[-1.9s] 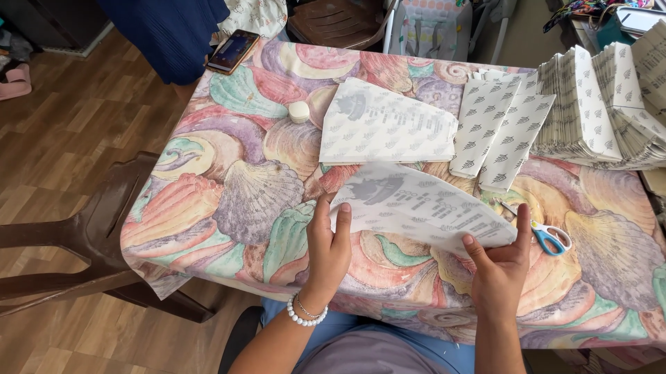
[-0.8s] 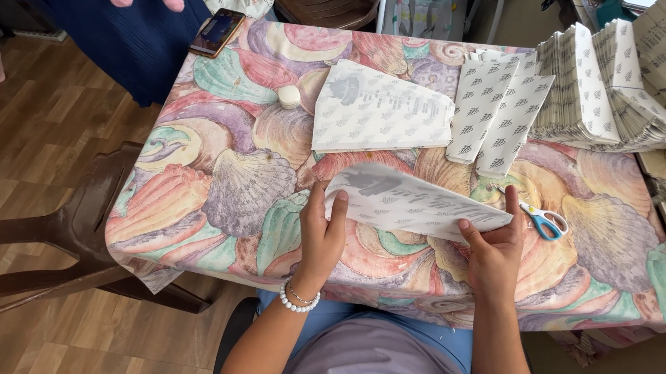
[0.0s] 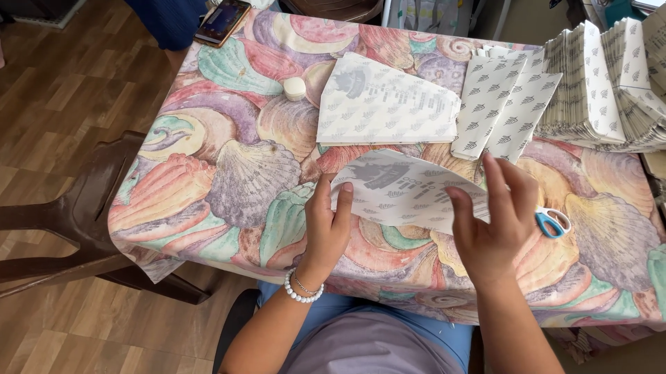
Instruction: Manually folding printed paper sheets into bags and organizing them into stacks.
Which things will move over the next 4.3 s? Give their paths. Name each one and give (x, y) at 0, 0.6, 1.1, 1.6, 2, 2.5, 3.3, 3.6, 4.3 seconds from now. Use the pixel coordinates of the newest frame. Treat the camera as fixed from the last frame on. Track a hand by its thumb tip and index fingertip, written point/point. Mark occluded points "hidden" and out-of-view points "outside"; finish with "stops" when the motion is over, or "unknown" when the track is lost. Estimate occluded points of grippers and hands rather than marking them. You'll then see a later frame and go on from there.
printed paper sheet: (408, 192) (408, 239) (399, 248) (399, 247) (400, 248) (402, 248) (401, 247) (405, 250) (407, 249)
left hand: (348, 186)/(348, 190) (351, 232)/(347, 218) (362, 180)/(366, 182) (353, 174)/(358, 183) (354, 176)/(356, 187) (358, 189)/(352, 194) (323, 173)/(349, 175) (360, 204)/(380, 189) (358, 210)/(385, 187)
right hand: (454, 183)/(488, 159) (439, 187)/(440, 186) (402, 192)/(398, 187) (402, 194)/(400, 192) (405, 196)/(395, 194) (398, 201)/(385, 192) (401, 197)/(381, 191) (414, 202)/(401, 203) (461, 222)/(450, 214)

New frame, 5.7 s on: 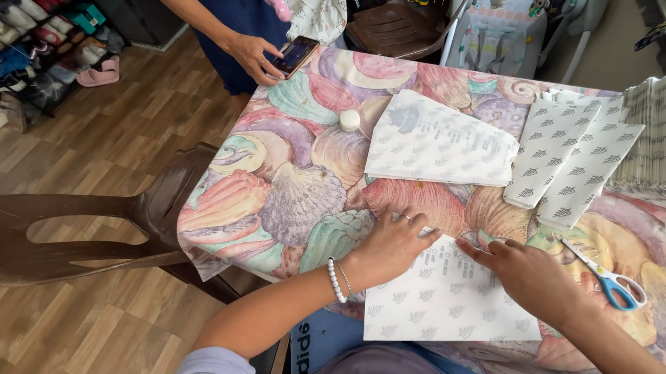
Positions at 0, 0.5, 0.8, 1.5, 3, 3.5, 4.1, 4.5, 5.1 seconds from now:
printed paper sheet: (445, 291) (445, 289) (446, 287) (441, 288) (443, 291) (444, 289) (526, 236) (520, 239) (506, 296)
left hand: (411, 243)/(437, 231) (433, 249)/(449, 243) (438, 250)/(465, 241) (445, 257)/(458, 248) (459, 272)/(474, 253) (471, 257)/(484, 245) (469, 219)/(472, 208) (450, 231)/(456, 223) (420, 241)/(422, 238)
right hand: (518, 268)/(460, 239) (508, 273)/(481, 245) (521, 270)/(509, 269) (515, 273)/(517, 275) (551, 286)/(502, 255) (590, 294)/(558, 258) (528, 256)/(551, 230) (499, 256)/(521, 242) (510, 282)/(459, 229)

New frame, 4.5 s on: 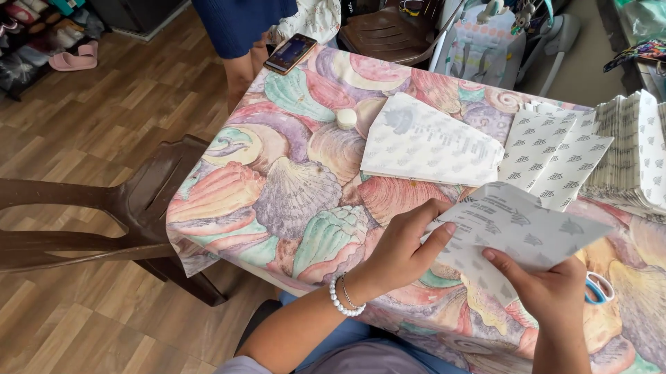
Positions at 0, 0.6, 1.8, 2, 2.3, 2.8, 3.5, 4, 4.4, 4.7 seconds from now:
printed paper sheet: (512, 237) (499, 290) (484, 285) (477, 289) (473, 287) (468, 285) (461, 284) stops
left hand: (451, 227)/(456, 220) (421, 236)/(423, 234) (388, 277)/(394, 280) (390, 282)/(395, 281) (393, 286)/(394, 282) (391, 285)/(394, 285) (395, 286)/(397, 284) (396, 284)/(402, 280) (394, 285)/(399, 283) (390, 289)/(395, 286)
right hand: (489, 254)/(509, 241) (500, 278)/(453, 228) (411, 323)/(415, 302) (415, 327)/(417, 305) (433, 324)/(429, 312) (443, 299)/(440, 297) (467, 312)/(465, 312) (490, 323)/(479, 313) (499, 325)/(486, 315) (493, 323)/(484, 315)

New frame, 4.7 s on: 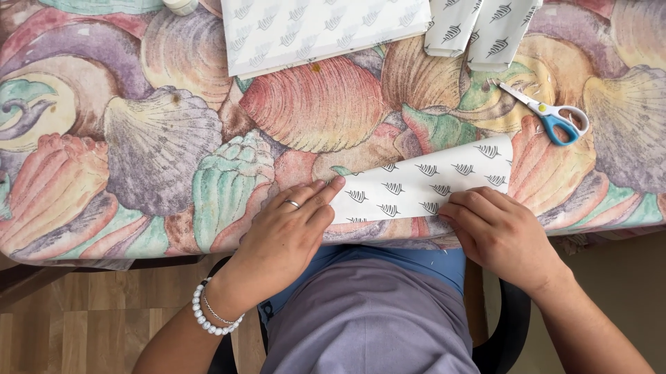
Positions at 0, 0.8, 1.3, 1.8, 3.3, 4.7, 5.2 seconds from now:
printed paper sheet: (411, 188) (413, 184) (411, 184) (407, 184) (430, 177) (382, 52) outside
bunch of folded paper bags: (481, 26) (481, 26) (481, 26) (481, 26) outside outside outside
left hand: (324, 225)/(329, 219) (333, 232)/(371, 209) (353, 223)/(371, 216) (356, 215)/(370, 209) (409, 168)/(417, 149) (370, 50)/(378, 44) (361, 16)/(361, 17)
right hand: (454, 214)/(442, 209) (499, 137)/(522, 175) (476, 210)/(450, 205) (426, 196)/(430, 153) outside outside outside

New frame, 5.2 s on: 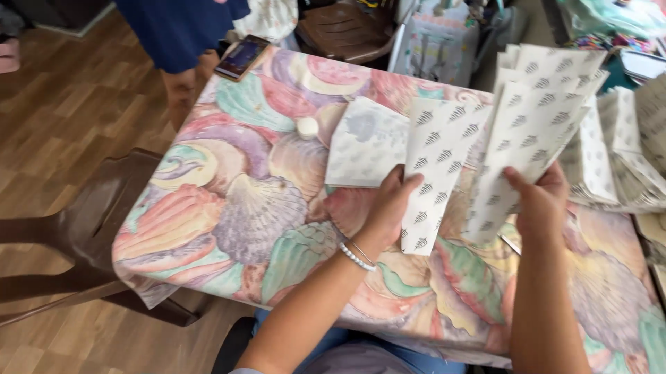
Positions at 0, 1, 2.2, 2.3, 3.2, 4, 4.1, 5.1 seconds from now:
bunch of folded paper bags: (526, 135) (521, 144) (513, 247) (516, 251) (458, 233) (433, 223) (429, 222) (427, 231)
left hand: (423, 178)/(420, 177) (413, 190)/(424, 160) (515, 293)/(503, 180) (518, 288)/(496, 195) (417, 271)/(425, 218) (407, 271)/(405, 227) (413, 274)/(409, 240) (425, 234)/(406, 252)
right hand: (507, 170)/(524, 150) (483, 193)/(506, 179) (561, 237)/(489, 206) (533, 247)/(493, 240) (431, 261)/(444, 237) (421, 280)/(416, 243) (418, 269)/(414, 236) (440, 270)/(433, 247)

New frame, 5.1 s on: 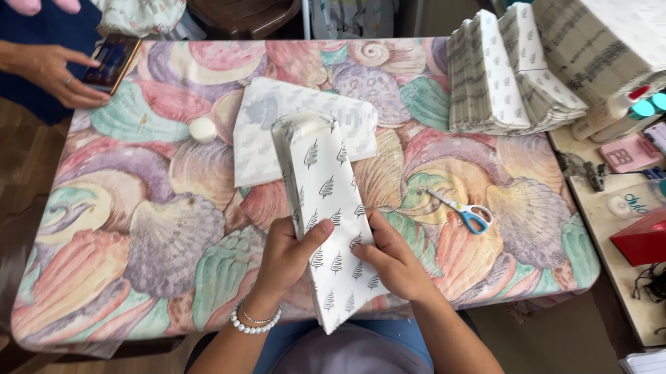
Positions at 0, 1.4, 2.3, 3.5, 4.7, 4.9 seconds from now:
bunch of folded paper bags: (331, 218) (415, 177) (391, 165) (376, 156) (322, 233) (321, 236)
left hand: (326, 224)/(314, 247) (392, 128)/(413, 113) (409, 146)/(404, 111) (383, 156)/(376, 108) (298, 211)/(284, 200) (297, 215)/(287, 203)
right hand: (354, 253)/(344, 231) (434, 201)/(421, 178) (407, 186)/(407, 175) (399, 211)/(403, 200) (356, 261)/(360, 244) (355, 262)/(356, 258)

